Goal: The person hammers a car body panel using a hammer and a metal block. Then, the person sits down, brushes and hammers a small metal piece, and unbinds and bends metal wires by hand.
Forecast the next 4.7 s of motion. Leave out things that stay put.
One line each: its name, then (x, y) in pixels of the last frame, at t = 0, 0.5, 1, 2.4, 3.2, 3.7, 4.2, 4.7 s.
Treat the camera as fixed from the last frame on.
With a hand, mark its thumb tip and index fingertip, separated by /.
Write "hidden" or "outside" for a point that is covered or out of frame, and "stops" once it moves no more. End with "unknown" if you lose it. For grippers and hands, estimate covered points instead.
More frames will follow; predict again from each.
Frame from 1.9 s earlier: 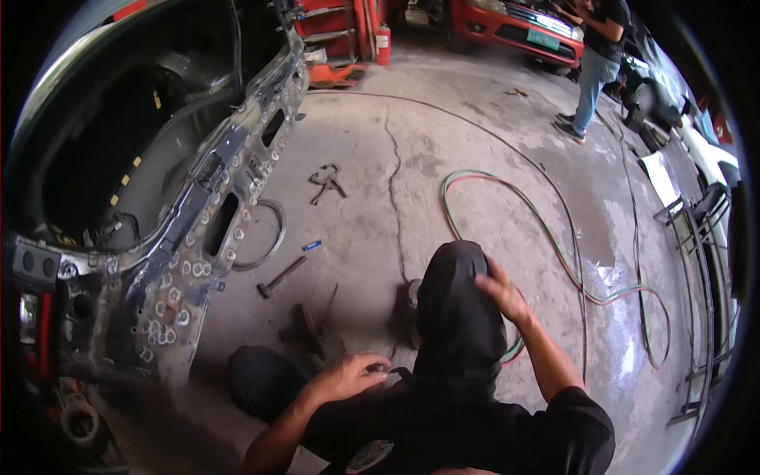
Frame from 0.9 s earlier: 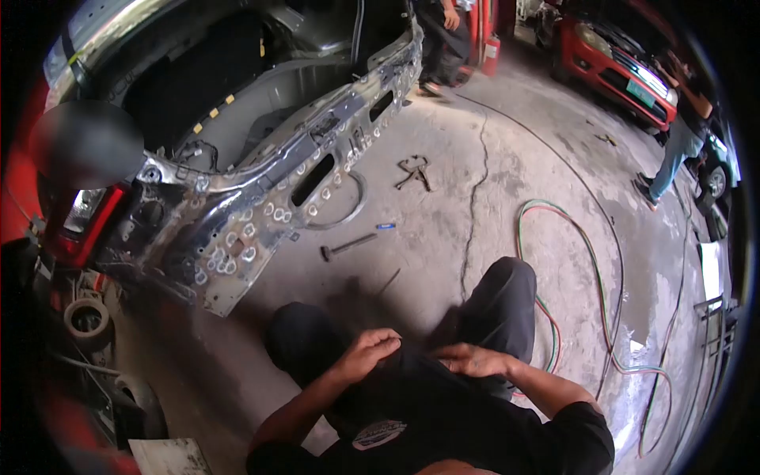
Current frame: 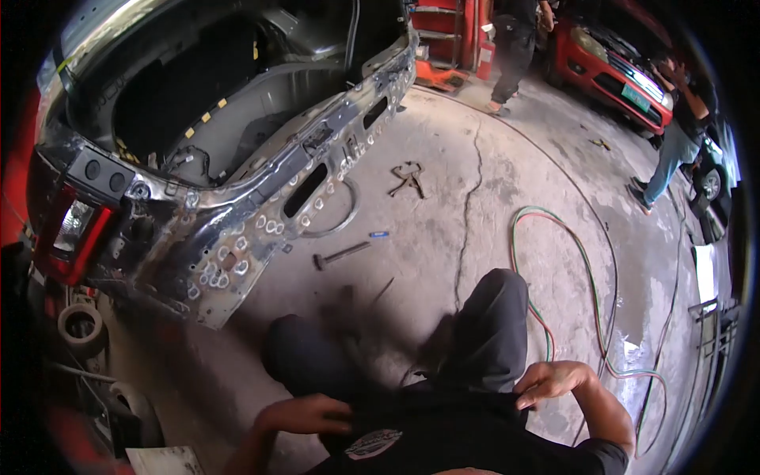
left hand: (350, 430)/(351, 423) (326, 454)/(351, 424) (317, 357)/(329, 343) (335, 345)/(343, 341) (355, 347)/(362, 353) (367, 352)/(373, 356) (384, 359)/(390, 363) (367, 339)/(363, 333)
right hand: (517, 407)/(525, 411) (595, 300)/(593, 310) (465, 374)/(433, 370) (403, 358)/(382, 354) (361, 448)/(338, 440) (355, 471)/(326, 469) outside (430, 341)/(416, 343)

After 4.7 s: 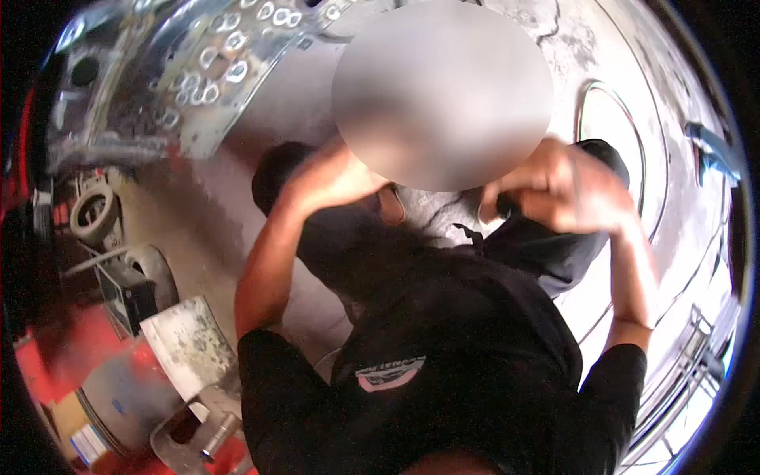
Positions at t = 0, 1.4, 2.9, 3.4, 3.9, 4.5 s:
coil of silver wire: hidden (378, 23) (514, 32) (531, 67) (524, 48) (518, 60)
left hand: (415, 166)/(407, 157) (385, 58)/(383, 55) outside (504, 22)/(505, 22) (500, 31)/(503, 28) (502, 47)/(501, 34)
right hand: (521, 196)/(498, 194) (535, 79)/(518, 55) (522, 84)/(502, 61) (528, 78)/(522, 67) (530, 70)/(523, 69) (515, 70)/(510, 66)

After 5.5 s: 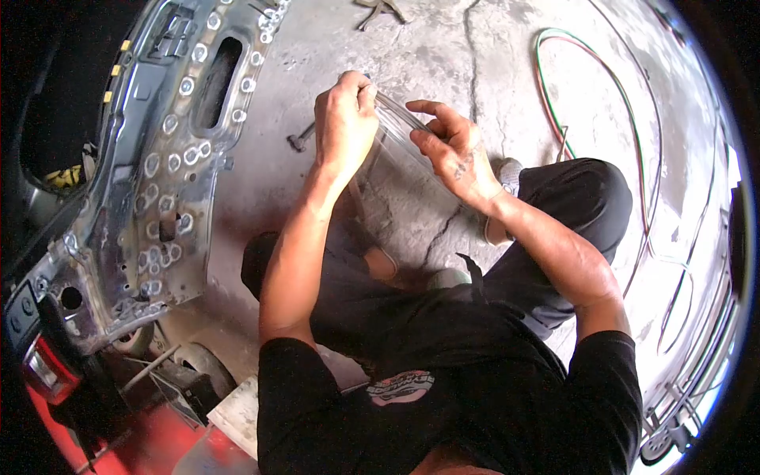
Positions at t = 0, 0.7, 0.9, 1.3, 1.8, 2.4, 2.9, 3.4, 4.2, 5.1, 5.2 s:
coil of silver wire: (410, 142) (417, 148) (398, 120) (395, 113) (390, 111) (390, 118) (386, 113) (402, 161) (398, 172) (409, 172) (409, 173)
left hand: (370, 87)/(367, 89) (376, 101)/(370, 84) (383, 108)/(370, 91) (381, 112)/(392, 104) (372, 104)/(389, 106) (379, 109)/(396, 112) (376, 105)/(390, 107) (381, 114)/(395, 118) (393, 126)/(394, 122) (387, 126)/(396, 124) (385, 125)/(395, 123)
right hand: (426, 140)/(414, 113) (425, 123)/(416, 104) (421, 133)/(411, 116) (423, 138)/(421, 92) (416, 142)/(410, 101) (420, 141)/(414, 100) (407, 146)/(403, 112) (409, 146)/(400, 133) (423, 120)/(412, 100) (410, 151)/(407, 125) (408, 149)/(407, 125)

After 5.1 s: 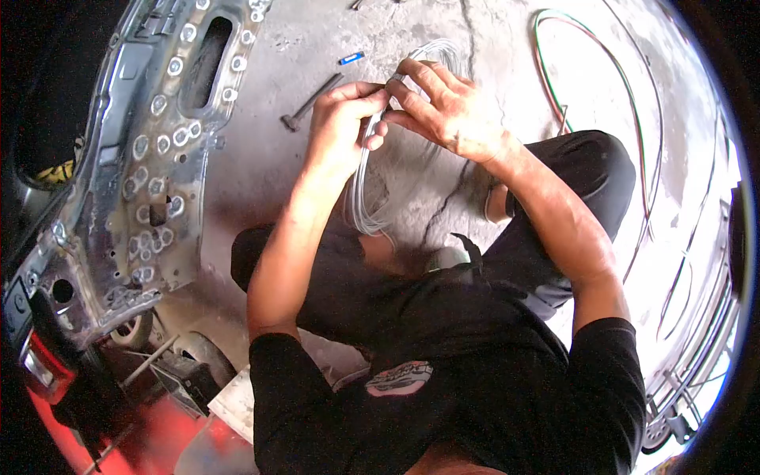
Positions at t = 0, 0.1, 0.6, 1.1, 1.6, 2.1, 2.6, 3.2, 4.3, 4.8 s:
coil of silver wire: (406, 140) (406, 142) (418, 143) (391, 83) (451, 77) (426, 83) (435, 112) (434, 109) (490, 83) (527, 53)
left hand: (383, 93)/(392, 92) (380, 92)/(391, 91) (375, 89)/(388, 87) (346, 74)/(359, 69) (460, 172)/(468, 153) (372, 47)/(398, 43) (387, 55)/(401, 64) (366, 29)/(375, 40) (441, 153)/(447, 140) (438, 189)/(450, 183)
right hand: (407, 118)/(404, 91) (404, 116)/(403, 91) (419, 74)/(412, 41) (441, 45)/(425, 45) (465, 60)/(436, 49) (461, 60)/(437, 82) (430, 68)/(413, 86) (444, 67)/(420, 69) outside outside

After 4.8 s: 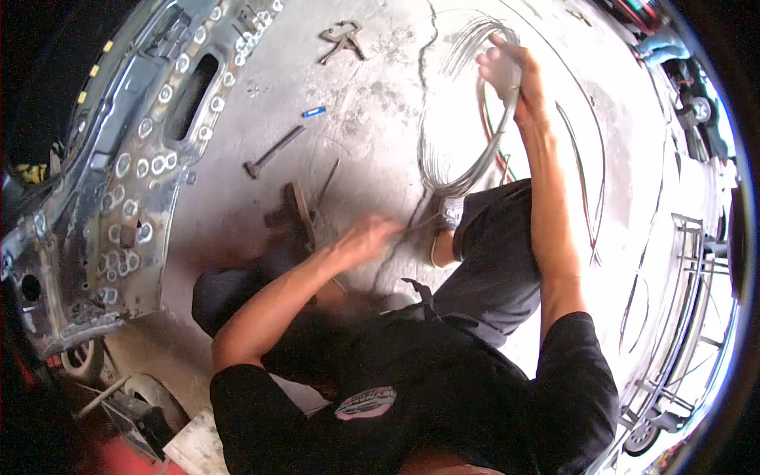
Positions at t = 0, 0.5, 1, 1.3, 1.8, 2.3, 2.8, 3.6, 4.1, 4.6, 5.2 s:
coil of silver wire: (469, 109) (479, 124) (504, 78) (518, 100) (498, 83) (505, 48) (499, 39) (484, 45) (476, 74) (475, 103) (457, 112)
left hand: (388, 233)/(399, 228) (424, 225)/(423, 217) (354, 237)/(359, 231) (370, 235)/(371, 231) (355, 170)/(351, 172) (401, 157)/(405, 162) (413, 135)/(414, 140) outside/(447, 2) outside (471, 12)/(470, 26) (448, 11)/(450, 25)
right hand: (511, 47)/(488, 38) (501, 58)/(474, 50) (535, 57)/(515, 46) (548, 61)/(526, 53) (547, 57)/(524, 55) (562, 56)/(539, 51) (559, 57)/(534, 54) (532, 58)/(510, 55) (530, 63)/(500, 61) (507, 49)/(480, 52) (492, 53)/(468, 58)

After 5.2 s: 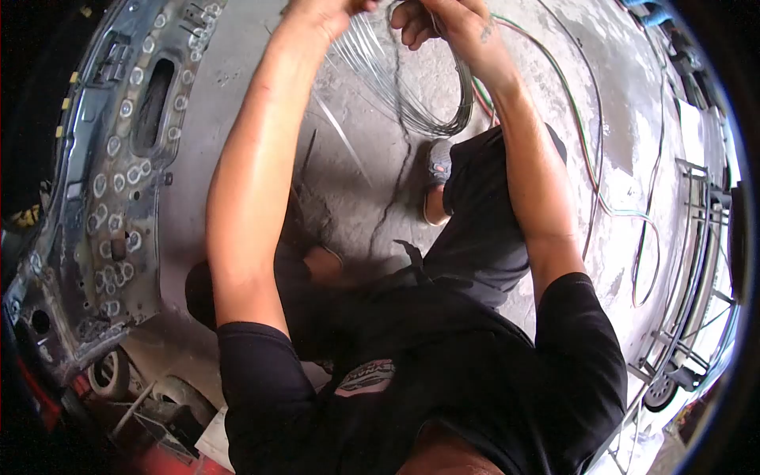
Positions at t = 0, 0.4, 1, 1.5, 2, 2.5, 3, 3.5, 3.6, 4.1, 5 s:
coil of silver wire: (406, 57) (407, 56) (406, 53) (397, 38) (386, 46) (364, 75) (426, 68) (338, 76) stops
thin loose wire strand: hidden hidden hidden (240, 12) (299, 54) (264, 39) (308, 123) (307, 116) (365, 129) (362, 131) (376, 131)
wooden-handled wire brush: (284, 184) (284, 184) (284, 184) (284, 184) (284, 184) (284, 184) (284, 184) (284, 184) (284, 184) (276, 166) (244, 180)
left hand: outside outside outside outside (324, 17)/(343, 21) (252, 53)/(254, 47) (309, 120)/(313, 123) (308, 141)/(311, 140) (322, 145)/(322, 145) (322, 156)/(321, 152) (322, 157)/(327, 154)
right hand: outside outside/(405, 3) outside/(401, 11) (415, 4)/(404, 20) (413, 30)/(408, 40) (425, 47)/(423, 59) (402, 3)/outside (289, 157)/(282, 155) (291, 180)/(282, 177) (275, 186)/(274, 167) (290, 179)/(285, 169)

